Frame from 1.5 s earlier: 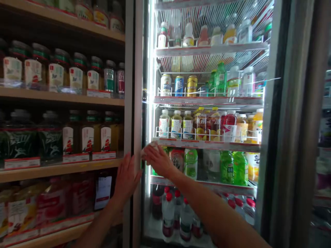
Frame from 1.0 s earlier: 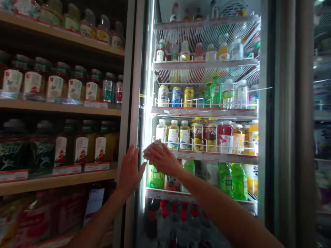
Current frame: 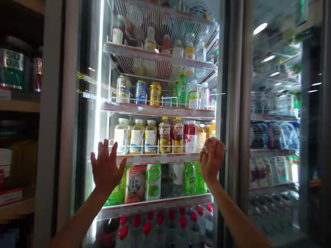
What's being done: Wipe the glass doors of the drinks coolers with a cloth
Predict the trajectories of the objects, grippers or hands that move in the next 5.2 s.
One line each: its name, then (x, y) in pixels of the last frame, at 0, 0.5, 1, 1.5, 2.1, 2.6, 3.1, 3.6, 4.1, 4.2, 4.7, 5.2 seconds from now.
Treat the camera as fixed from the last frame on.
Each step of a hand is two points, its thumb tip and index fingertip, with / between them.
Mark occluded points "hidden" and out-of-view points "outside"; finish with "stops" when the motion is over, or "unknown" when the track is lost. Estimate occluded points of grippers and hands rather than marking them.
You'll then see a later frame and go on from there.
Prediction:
small pale cleaning cloth: (182, 142) (187, 146) (167, 154) (178, 154) (215, 156) (208, 166) (179, 177) (156, 177) (141, 163) (136, 162) (107, 191) (163, 199)
left hand: (126, 157)/(116, 142) (124, 157)/(116, 142) (124, 159)/(117, 144) (124, 161)/(117, 145) (134, 172)/(124, 157) (139, 180)/(130, 165) (138, 184)/(131, 168) (124, 192)/(119, 177) (104, 199)/(94, 182) (99, 201)/(90, 184) (83, 214)/(75, 196) (121, 208)/(119, 189)

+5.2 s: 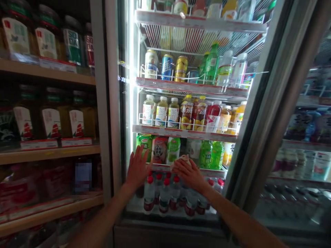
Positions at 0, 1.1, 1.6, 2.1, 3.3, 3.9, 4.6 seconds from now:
small pale cleaning cloth: (182, 163) (241, 130) (206, 112) (203, 103) (168, 100) (155, 84) (132, 107)
left hand: (150, 161)/(149, 148) (177, 139)/(177, 126) (171, 123)/(170, 109) (153, 105)/(146, 92) (152, 107)/(145, 94) (130, 115)/(121, 102) (115, 113)/(109, 101)
right hand: (182, 168)/(173, 163) (229, 139)/(237, 127) (205, 123)/(204, 109) (202, 111)/(200, 99) (170, 102)/(168, 90) (147, 94)/(145, 83) (130, 115)/(125, 110)

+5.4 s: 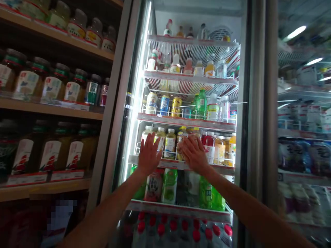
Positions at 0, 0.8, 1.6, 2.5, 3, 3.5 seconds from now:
small pale cleaning cloth: (187, 146) (226, 166) (236, 193) (193, 185) (160, 216) outside
left hand: (160, 149)/(160, 137) (173, 174)/(172, 161) (170, 213)/(174, 197) (157, 215)/(163, 198) (156, 219)/(155, 204) outside
right hand: (184, 150)/(180, 141) (219, 173)/(218, 162) (225, 205)/(224, 192) (191, 198)/(183, 188) (166, 216)/(159, 204) outside/(112, 246)

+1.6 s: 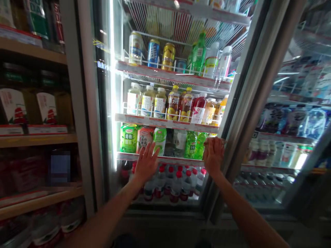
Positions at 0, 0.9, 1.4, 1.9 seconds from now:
small pale cleaning cloth: (214, 145) (178, 140) (146, 160) (102, 194)
left hand: (156, 160)/(160, 148) (145, 161)/(150, 149) (143, 162)/(142, 153) (107, 181)/(111, 192)
right hand: (203, 154)/(205, 144) (175, 149)/(169, 142) (152, 160)/(146, 153) (111, 186)/(107, 180)

